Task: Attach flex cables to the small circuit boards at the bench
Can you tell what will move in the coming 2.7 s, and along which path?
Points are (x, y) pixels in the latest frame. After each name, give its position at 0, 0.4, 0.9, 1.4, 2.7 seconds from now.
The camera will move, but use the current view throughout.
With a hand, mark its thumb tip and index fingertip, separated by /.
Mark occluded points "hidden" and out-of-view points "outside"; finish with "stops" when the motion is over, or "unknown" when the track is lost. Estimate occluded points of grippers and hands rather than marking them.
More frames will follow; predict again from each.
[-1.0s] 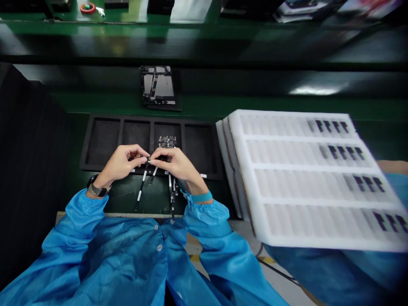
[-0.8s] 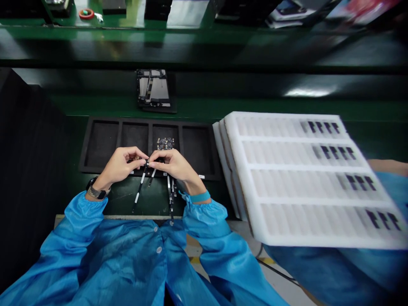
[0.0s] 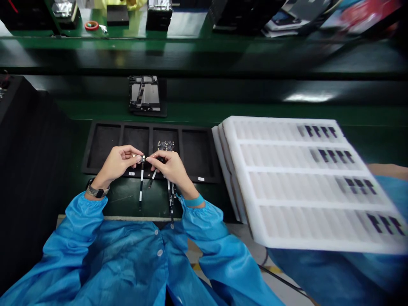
small circuit board with flex cable: (142, 169) (107, 149) (103, 158) stops
left hand: (145, 159)/(143, 157) (106, 139)/(107, 133) (128, 209)/(132, 208) (126, 204)/(126, 209) (114, 232)/(115, 236)
right hand: (144, 158)/(147, 163) (158, 144)/(158, 153) (169, 145)/(167, 141) (169, 150)/(167, 151) (116, 239)/(120, 236)

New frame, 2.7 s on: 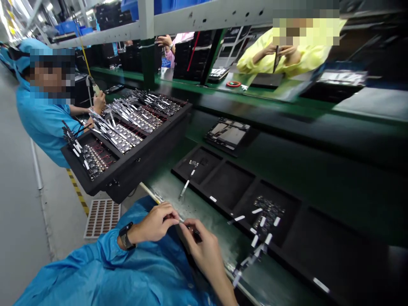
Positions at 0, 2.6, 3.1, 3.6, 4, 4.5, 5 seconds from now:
small bunch of circuit boards with flex cables: (264, 224) (264, 224) (264, 224) (264, 224) (270, 220) (264, 213) (263, 215)
right hand: (180, 224)/(179, 227) outside unknown

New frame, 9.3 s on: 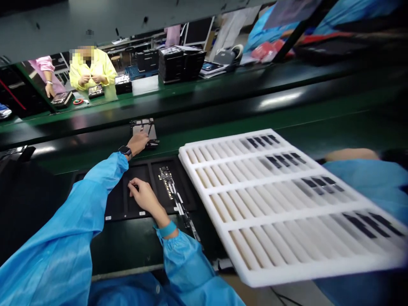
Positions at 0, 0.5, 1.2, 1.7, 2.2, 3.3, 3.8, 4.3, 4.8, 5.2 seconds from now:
large bunch of circuit boards with cables and red wires: hidden hidden outside outside hidden outside outside hidden (64, 214) (87, 204)
left hand: (148, 141)/(150, 144) (127, 145)/(130, 142) outside outside unknown
right hand: (129, 185)/(128, 189) (129, 186)/(129, 189) (123, 199)/(133, 193) (124, 198)/(133, 196) (126, 198)/(132, 195) (126, 199)/(132, 195) (124, 200)/(130, 197) (123, 200)/(129, 200) (123, 197)/(131, 195) (128, 186)/(129, 192)

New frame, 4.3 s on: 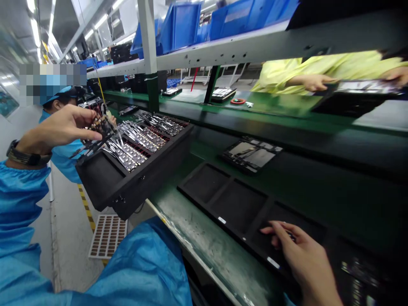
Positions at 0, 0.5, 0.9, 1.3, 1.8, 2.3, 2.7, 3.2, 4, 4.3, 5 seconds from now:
large bunch of circuit boards with cables and red wires: (101, 129) (288, 190) (215, 185) (206, 177) (206, 179) stops
small bunch of circuit boards with flex cables: hidden hidden hidden hidden hidden (211, 163) (210, 175) (221, 247) (204, 231) (198, 231) (233, 250)
left hand: (105, 140)/(103, 133) (310, 199)/(273, 186) (240, 186)/(228, 178) (220, 175)/(217, 168) (212, 180)/(206, 176) (210, 168)/(209, 164) (216, 177)/(210, 172) (220, 237)/(228, 243) (239, 267)/(246, 268) (238, 265)/(246, 266) (258, 247)/(254, 253)
right hand: (268, 222)/(267, 226) (271, 220)/(271, 224) (282, 215)/(275, 221) (278, 216)/(275, 222) (278, 216)/(276, 223) (280, 215)/(277, 223) (279, 216)/(277, 223) (283, 217)/(280, 223) (287, 216)/(282, 223) (287, 217)/(282, 223) (297, 216)/(285, 223)

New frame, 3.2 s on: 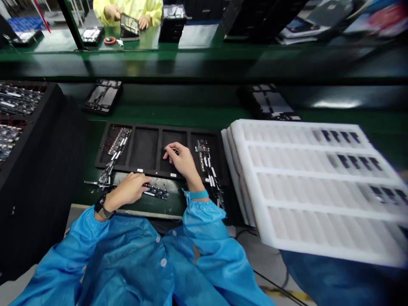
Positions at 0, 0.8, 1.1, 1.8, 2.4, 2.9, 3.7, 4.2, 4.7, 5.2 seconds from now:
small bunch of circuit boards with flex cables: (150, 190) (136, 190) (133, 193) (152, 191) (145, 192) stops
small circuit board with flex cable: hidden hidden hidden (154, 185) (153, 156) (154, 159) (154, 161) stops
left hand: (145, 188)/(150, 187) (162, 197)/(164, 194) (161, 195)/(164, 192) (160, 182)/(161, 187) (159, 147)/(157, 143) (160, 151)/(160, 148) (162, 153)/(161, 150) stops
right hand: (164, 146)/(166, 150) (166, 144)/(167, 149) (166, 144)/(167, 149) (169, 141)/(167, 148) (162, 148)/(162, 153) (159, 153)/(160, 159) (159, 157)/(160, 161) (158, 158)/(159, 162) (159, 156)/(161, 161) (159, 156)/(160, 158)

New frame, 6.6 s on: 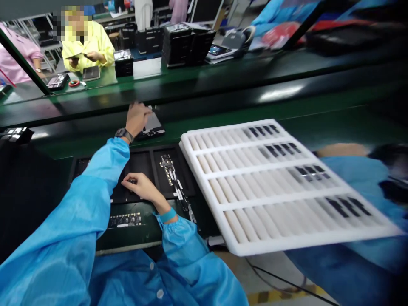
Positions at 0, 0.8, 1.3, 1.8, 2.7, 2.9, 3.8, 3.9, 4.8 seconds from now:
small circuit board with flex cable: (122, 112) (138, 120) (129, 125) stops
small circuit board with flex cable: hidden hidden hidden hidden (133, 220) (134, 220) (124, 222) (123, 221) (120, 194)
right hand: (120, 182)/(123, 185) (121, 179)/(126, 182) (122, 179)/(125, 184) (135, 171)/(134, 168) (132, 173)/(131, 170) (132, 172)/(131, 170) (125, 176)/(128, 177) (125, 176)/(127, 178) (118, 186)/(123, 186)

